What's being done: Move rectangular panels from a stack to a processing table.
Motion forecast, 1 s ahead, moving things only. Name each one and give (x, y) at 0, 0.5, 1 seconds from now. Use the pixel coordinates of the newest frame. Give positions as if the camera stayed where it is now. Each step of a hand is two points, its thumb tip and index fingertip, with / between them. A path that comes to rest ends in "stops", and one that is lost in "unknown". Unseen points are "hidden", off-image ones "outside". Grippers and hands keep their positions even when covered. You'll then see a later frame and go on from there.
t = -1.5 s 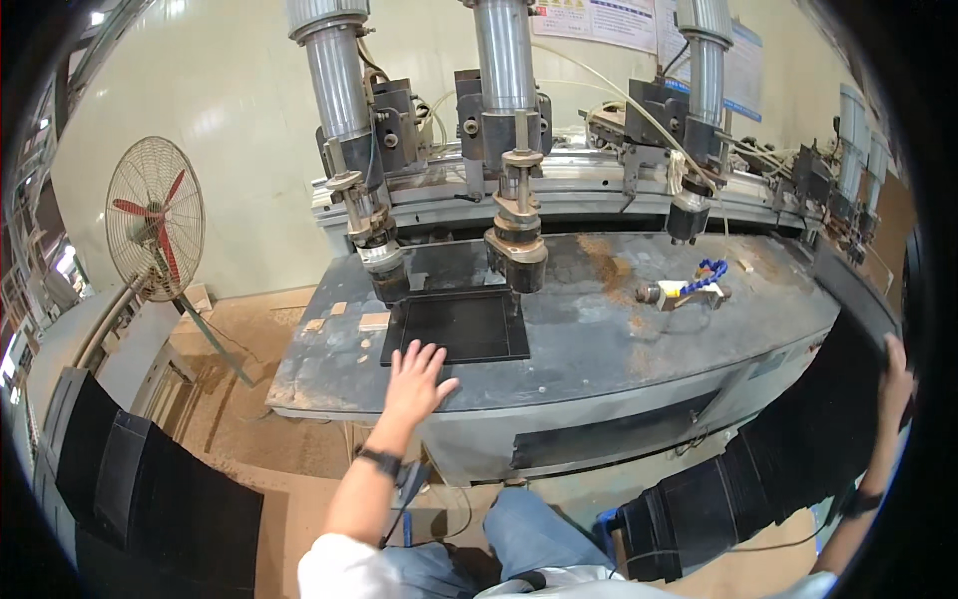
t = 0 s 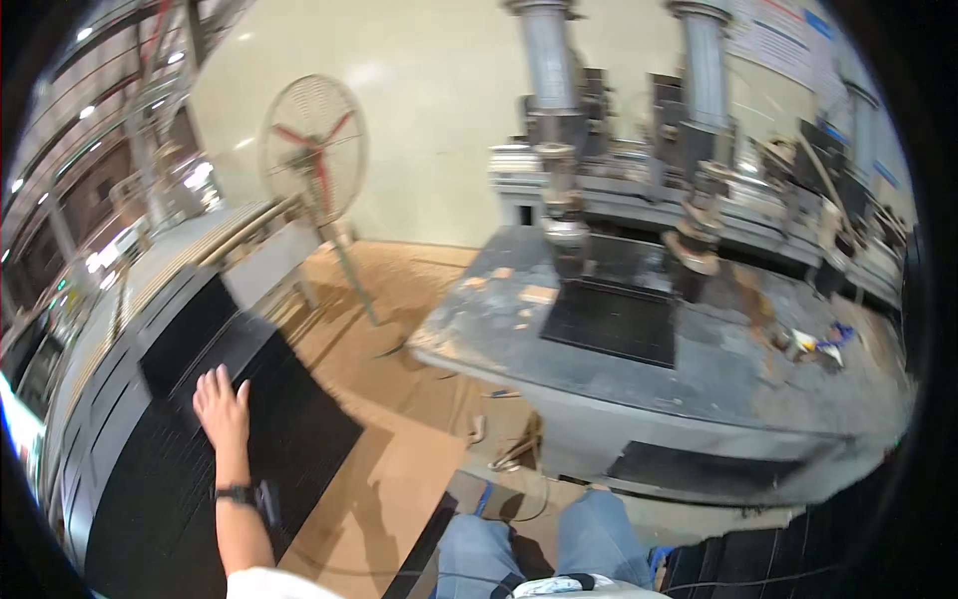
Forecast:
black rectangular panel: (611, 320) (611, 320) (562, 430)
left hand: (247, 386)/(226, 368) (614, 363)/(599, 328) (511, 453)/(525, 439)

